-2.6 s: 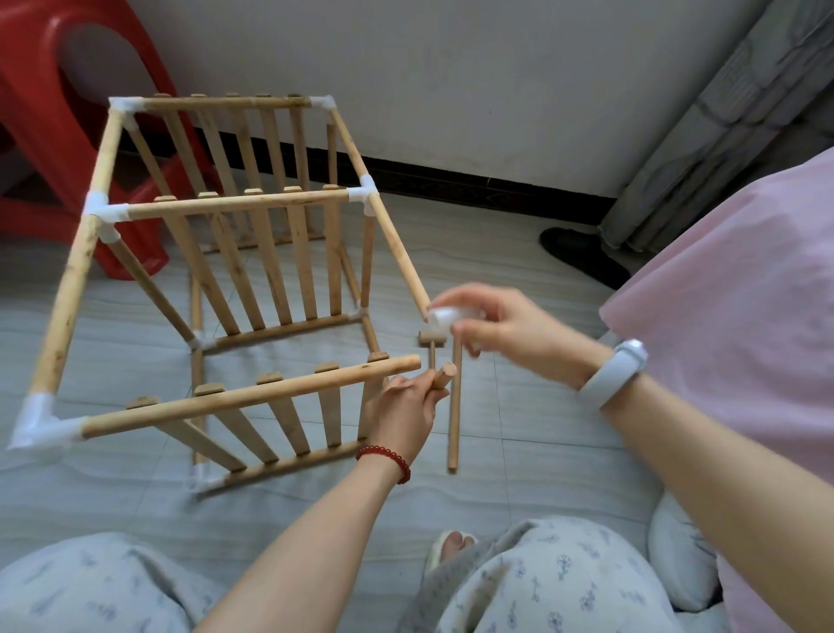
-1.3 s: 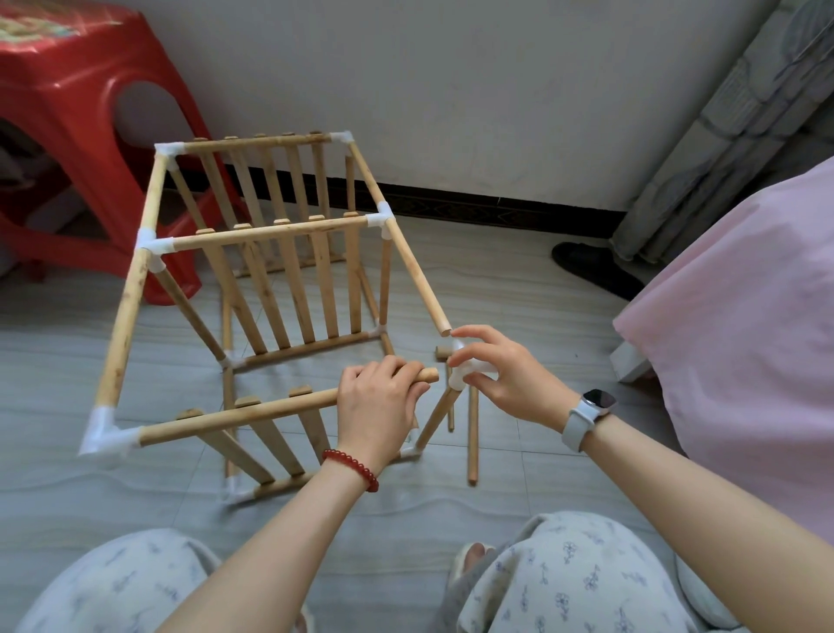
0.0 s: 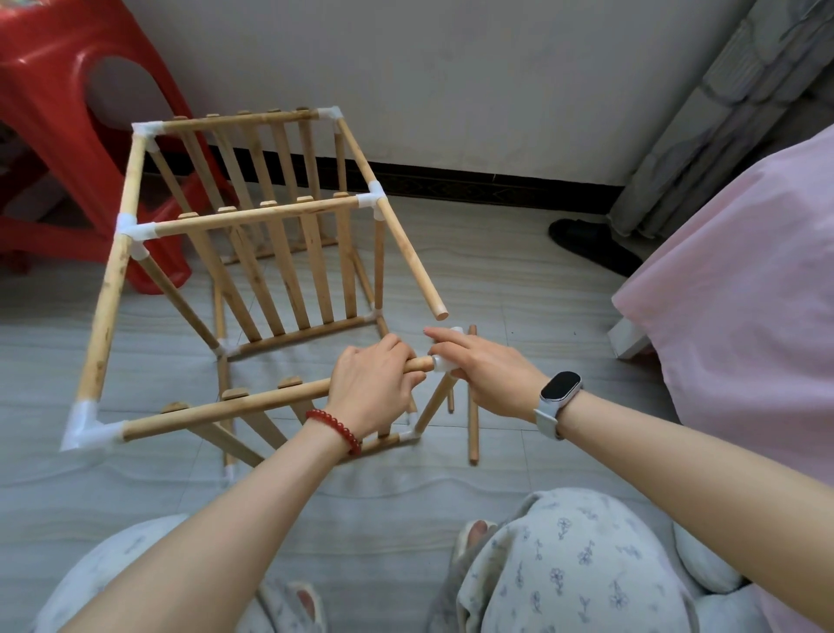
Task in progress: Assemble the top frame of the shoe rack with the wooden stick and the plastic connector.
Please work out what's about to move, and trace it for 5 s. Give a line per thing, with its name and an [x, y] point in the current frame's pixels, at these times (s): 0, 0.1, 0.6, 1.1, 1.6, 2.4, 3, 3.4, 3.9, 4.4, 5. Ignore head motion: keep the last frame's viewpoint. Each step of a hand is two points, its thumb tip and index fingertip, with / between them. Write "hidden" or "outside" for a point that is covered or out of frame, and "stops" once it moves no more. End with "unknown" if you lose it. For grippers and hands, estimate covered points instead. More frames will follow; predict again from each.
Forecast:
wooden slatted shoe rack: [261, 287] [261, 285] [256, 275] [267, 277] [249, 274] [269, 270] [283, 257] [292, 259] [265, 197] [199, 213] [252, 223]
white plastic corner connector: [446, 359] [445, 364] [446, 366] [443, 369] [440, 371] [443, 354] [441, 365] [455, 330] [423, 86] [346, 59] outside
round wooden stick: [434, 403] [434, 403] [434, 403] hidden hidden hidden [427, 391] [447, 364] [414, 227] outside outside
left hand: [427, 358]/[416, 356] [428, 357]/[415, 363] [429, 365]/[409, 374] [426, 370]/[404, 377] [438, 364]/[398, 377] [443, 354]/[415, 384] [419, 309]/[446, 287] [446, 267]/[452, 263] [361, 84]/[361, 70] [301, 124]/[302, 114] [240, 94]/[256, 103]
right hand: [465, 366]/[426, 349] [452, 371]/[416, 349] [452, 305]/[443, 320] [444, 294]/[445, 314] [455, 299]/[437, 318] [455, 307]/[423, 336] [445, 327]/[435, 359] [474, 281]/[445, 304] [443, 38]/[446, 96] outside/[340, 56] outside

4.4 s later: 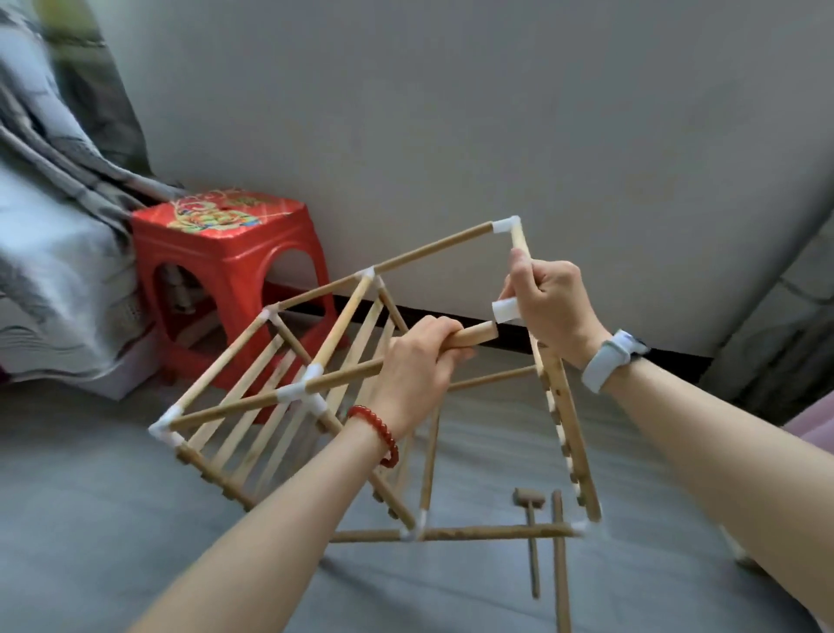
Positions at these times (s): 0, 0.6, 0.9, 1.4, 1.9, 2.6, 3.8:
wooden slatted shoe rack: [384, 398] [426, 415] [391, 440] [388, 445] [412, 421] [434, 423] [429, 436]
white plastic corner connector: [508, 311] [441, 283] [398, 432] [418, 415] [439, 407] [438, 420] [475, 424]
round wooden stick: [520, 244] [389, 199] [280, 330] [291, 336] [300, 329] [316, 340] [334, 350]
left hand: [468, 344]/[468, 336] [445, 337]/[457, 346] [425, 463]/[426, 481] [359, 425]/[357, 414] [418, 372]/[415, 405] [478, 418]/[427, 402] [521, 435]/[481, 395]
right hand: [514, 252]/[504, 308] [421, 229]/[416, 218] [358, 371]/[339, 354] [444, 335]/[417, 342] [454, 326]/[460, 360] [466, 341]/[477, 366] [517, 329]/[496, 347]

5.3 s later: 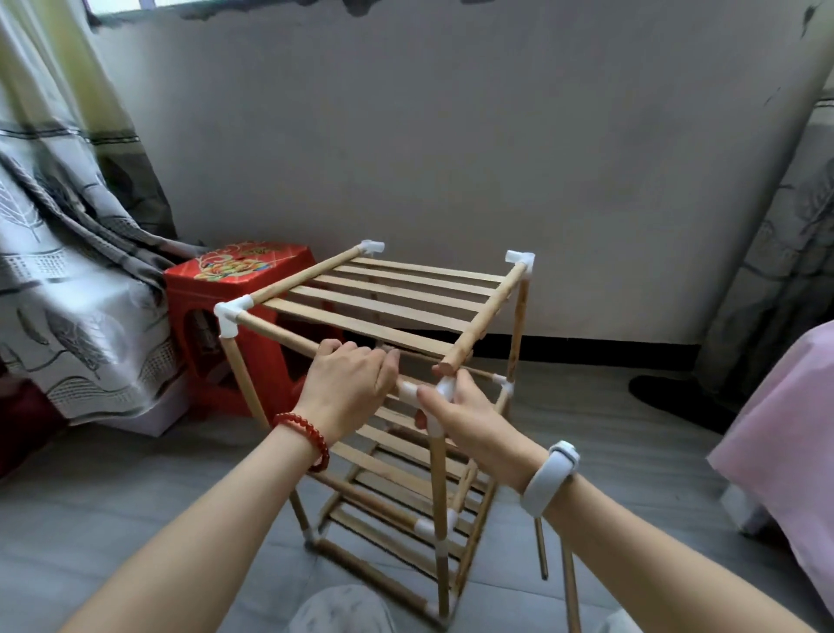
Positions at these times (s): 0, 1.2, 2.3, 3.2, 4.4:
wooden slatted shoe rack: [391, 418] [405, 421] [362, 436] [379, 431] [367, 417]
white plastic corner connector: [430, 393] hidden [550, 352] [550, 352] [384, 410]
round wooden stick: [313, 350] [415, 367] [382, 386] [382, 386] [266, 375]
left hand: [395, 350]/[387, 375] [331, 349]/[325, 330] [272, 445]/[286, 437] [330, 351]/[333, 331] [404, 400]/[393, 390]
right hand: [414, 385]/[425, 371] [503, 326]/[515, 300] [254, 365]/[257, 370] [458, 319]/[441, 311] [388, 357]/[392, 370]

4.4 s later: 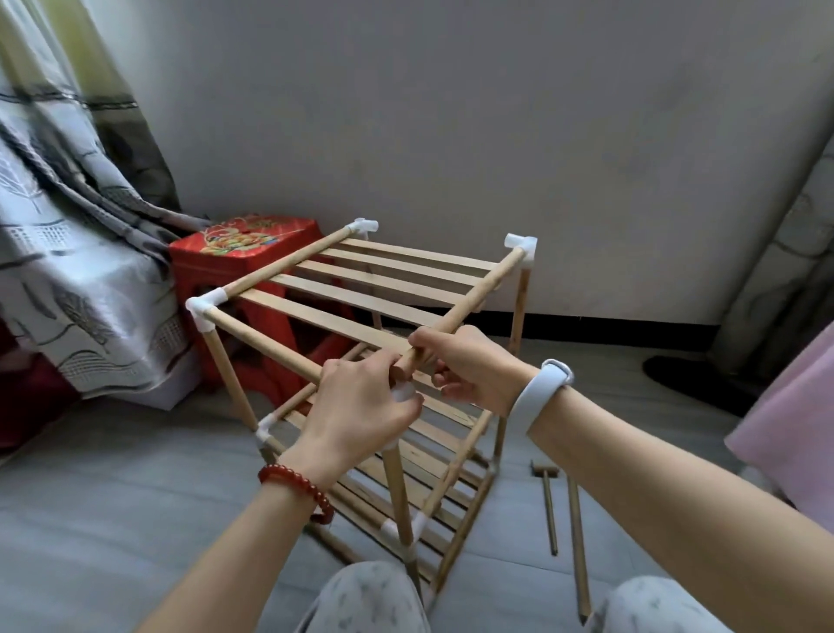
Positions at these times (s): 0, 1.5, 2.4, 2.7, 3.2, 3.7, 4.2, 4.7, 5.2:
wooden slatted shoe rack: [384, 398] [402, 391] [353, 394] [305, 385] [204, 377] [308, 359] [329, 341] [435, 435] [420, 429]
white plastic corner connector: [401, 390] [374, 407] [312, 428] [259, 464] [268, 529] [331, 441] [379, 397] [439, 476] [439, 476]
round wooden stick: [280, 354] [278, 353] [225, 371] [164, 416] [134, 507] [218, 394] [248, 385] [523, 564] [523, 564]
left hand: [423, 381]/[411, 370] [406, 396]/[390, 411] [345, 412]/[331, 411] [296, 444]/[286, 433] [274, 475]/[285, 473] [346, 383]/[353, 393] [368, 328]/[390, 350] [404, 463]/[435, 464] [420, 521]/[438, 533]
right hand: [406, 336]/[411, 349] [422, 335]/[404, 374] [357, 346]/[340, 377] [300, 367]/[286, 402] [230, 408]/[246, 426] [355, 502]/[350, 449] [393, 433]/[400, 435] [491, 430]/[472, 433] [489, 486]/[479, 480]

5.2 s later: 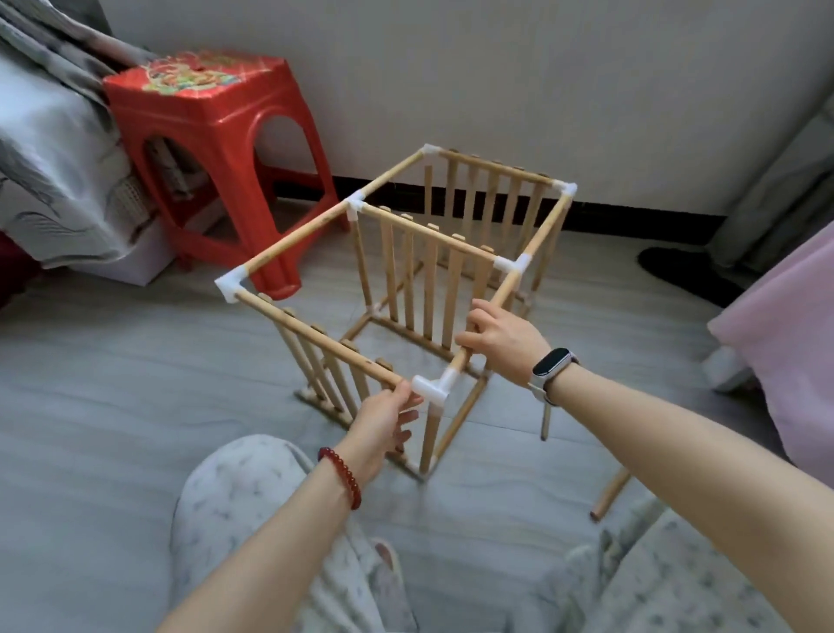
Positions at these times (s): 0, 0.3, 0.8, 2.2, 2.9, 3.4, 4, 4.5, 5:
wooden slatted shoe rack: [410, 294] [430, 286] [445, 281] [438, 268] [445, 266] [455, 263] [455, 261] [440, 270] [434, 274]
white plastic corner connector: [435, 389] [435, 389] [520, 370] [527, 368] [533, 378] [529, 379] [522, 378] stops
left hand: [408, 381]/[425, 391] [438, 382]/[431, 361] [511, 378]/[504, 365] [523, 370]/[493, 368] [541, 367]/[510, 380] [530, 368]/[505, 383] [501, 359]/[502, 362] [513, 376]/[497, 368] [501, 351]/[483, 357]
right hand: [479, 351]/[468, 346] [518, 332]/[494, 316] [540, 326]/[544, 309] [544, 315]/[545, 318] [546, 315]/[546, 307] [536, 321]/[528, 318] [533, 320]/[525, 330] [533, 332]/[537, 334] [529, 323]/[534, 338]

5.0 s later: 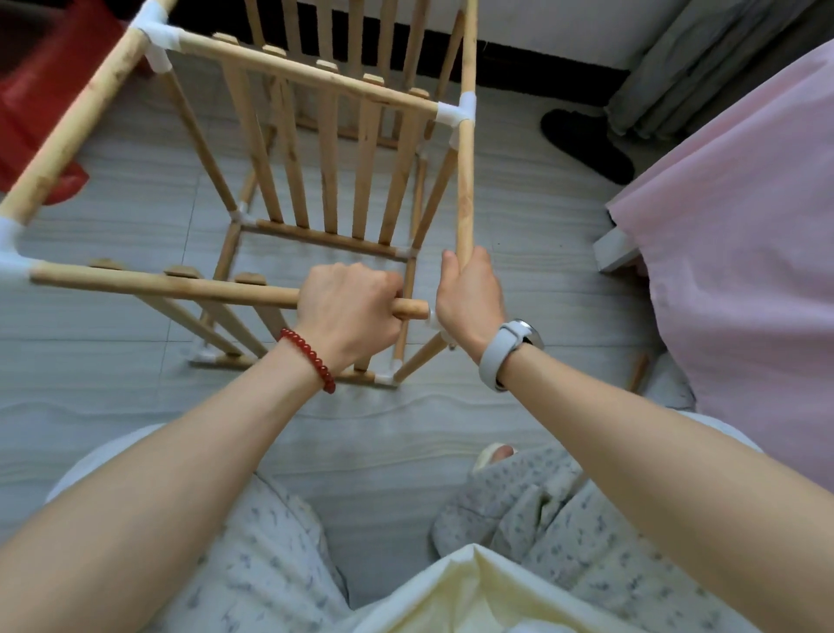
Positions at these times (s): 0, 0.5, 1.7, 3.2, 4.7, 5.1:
wooden slatted shoe rack: [300, 176] [295, 182] [293, 173] [369, 183] [294, 91] [273, 125]
white plastic corner connector: [439, 322] [432, 322] [463, 302] [568, 55] outside outside
round wooden stick: [420, 359] [420, 359] [420, 359] [528, 278] outside hidden
left hand: [414, 293]/[389, 300] [418, 309]/[398, 308] [430, 301]/[407, 300] [502, 70]/[531, 10] unknown
right hand: [447, 245]/[453, 263] [449, 240]/[455, 262] [440, 299]/[456, 311] [558, 60]/[529, 95] outside outside

